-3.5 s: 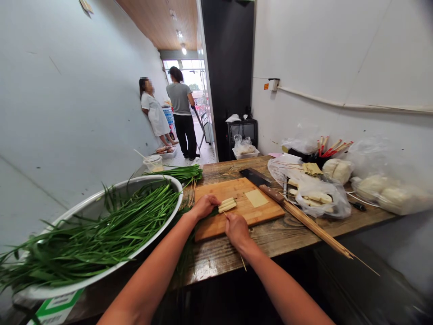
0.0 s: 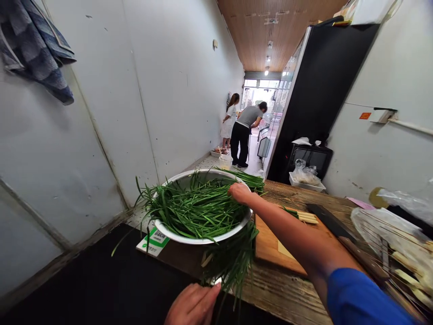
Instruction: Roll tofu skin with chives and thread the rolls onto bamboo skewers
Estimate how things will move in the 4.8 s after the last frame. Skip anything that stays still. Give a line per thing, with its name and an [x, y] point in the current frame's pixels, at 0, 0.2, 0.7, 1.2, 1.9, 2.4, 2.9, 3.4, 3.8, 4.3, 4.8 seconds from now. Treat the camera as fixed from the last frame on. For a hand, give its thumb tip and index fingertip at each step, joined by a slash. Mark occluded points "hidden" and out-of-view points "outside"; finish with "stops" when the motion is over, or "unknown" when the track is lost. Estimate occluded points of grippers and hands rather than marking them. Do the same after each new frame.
small bunch of chives: [225, 191] [220, 194] [223, 191] [225, 184] [236, 194] [252, 198] [313, 213] [345, 229] [334, 232] [311, 229] [296, 234]
right hand: [233, 196]/[231, 196] [230, 200]/[227, 198] [229, 196]/[229, 197] [229, 185]/[230, 187] [254, 198]/[251, 176] [255, 201]/[257, 204] [325, 224]/[325, 228] [358, 237]/[358, 244] [348, 230]/[337, 234] [321, 236]/[313, 229] [303, 239]/[299, 239]

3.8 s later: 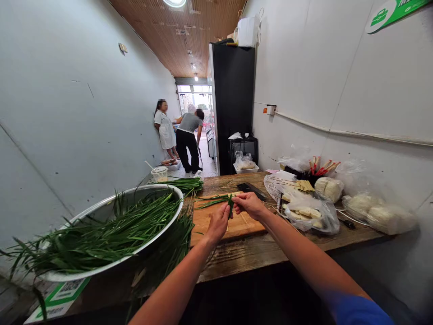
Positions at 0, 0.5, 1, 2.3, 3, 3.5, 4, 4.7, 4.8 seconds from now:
tofu skin sheet: [219, 227] [219, 227] [219, 227] [222, 218] stops
small bunch of chives: [230, 204] [219, 209] [221, 217] [222, 225] [222, 224] [221, 225] [185, 228] stops
left hand: [230, 205]/[233, 214] [221, 209]/[218, 215] [221, 219]/[223, 216] [219, 224]/[221, 227] [220, 224]/[221, 230] [220, 230]/[218, 233] [219, 225]/[220, 228] [214, 223]/[217, 222] [214, 223]/[217, 223]
right hand: [231, 199]/[233, 204] [225, 211]/[221, 208] [226, 219]/[225, 220] [228, 224]/[230, 228] [226, 231]/[228, 231] [228, 226]/[228, 228] [223, 225]/[224, 228] [225, 222]/[223, 224] [225, 222]/[223, 224]

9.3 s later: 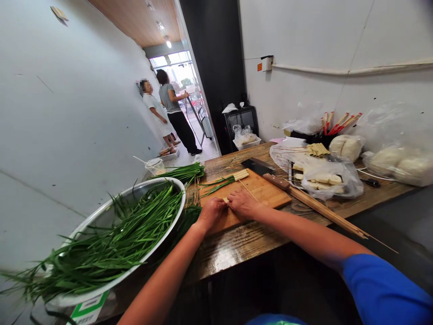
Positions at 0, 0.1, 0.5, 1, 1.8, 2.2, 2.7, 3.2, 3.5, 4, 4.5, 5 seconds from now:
bamboo skewer with tofu-chive rolls: [241, 175] [241, 175] [241, 175] [241, 175] [241, 175] [240, 175] [240, 166] [239, 213] [232, 213] [232, 210] stops
left hand: [228, 206]/[228, 211] [228, 206]/[228, 211] [225, 205]/[228, 207] [225, 204]/[227, 204] [223, 201]/[226, 202] [223, 199]/[226, 202] [221, 199]/[225, 199] stops
right hand: [231, 207]/[232, 207] [231, 206]/[232, 206] [231, 202]/[233, 204] [229, 200]/[231, 201] [230, 199]/[231, 200] [241, 185]/[246, 186] [248, 180]/[246, 182] [254, 243]/[245, 233] [240, 238]/[235, 234] [235, 232]/[232, 231] stops

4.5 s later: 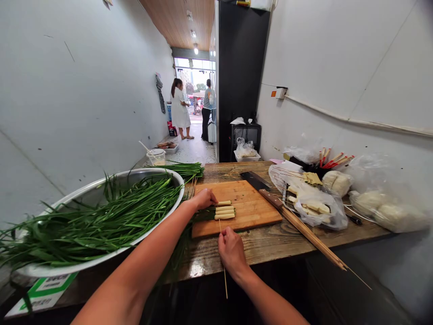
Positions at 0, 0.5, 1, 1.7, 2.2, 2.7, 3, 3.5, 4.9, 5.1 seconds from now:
right hand: [224, 235]/[220, 237] [224, 235]/[220, 238] [224, 234]/[219, 237] [223, 233]/[219, 235] [223, 232]/[219, 235] [223, 234]/[219, 237] [223, 233]/[219, 236] [223, 233]/[219, 236] [221, 227]/[218, 227] [218, 227]/[219, 226]

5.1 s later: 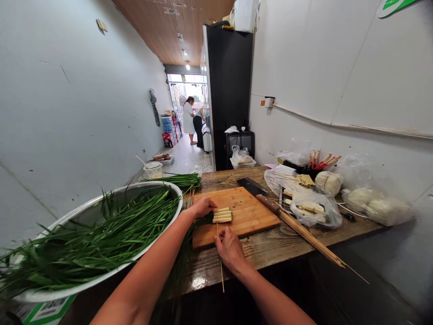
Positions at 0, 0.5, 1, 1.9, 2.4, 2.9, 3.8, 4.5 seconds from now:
single bamboo skewer: hidden hidden hidden hidden hidden [265, 244] [242, 240] [241, 240]
left hand: [214, 210]/[218, 210] [215, 211]/[219, 213] [219, 202]/[220, 200] [325, 260]/[325, 238] [298, 255]/[298, 243] [250, 234]/[251, 242] [228, 216]/[228, 207] [227, 216]/[229, 209]
right hand: [218, 236]/[220, 235] [223, 259]/[221, 263] [321, 235]/[314, 237] unknown

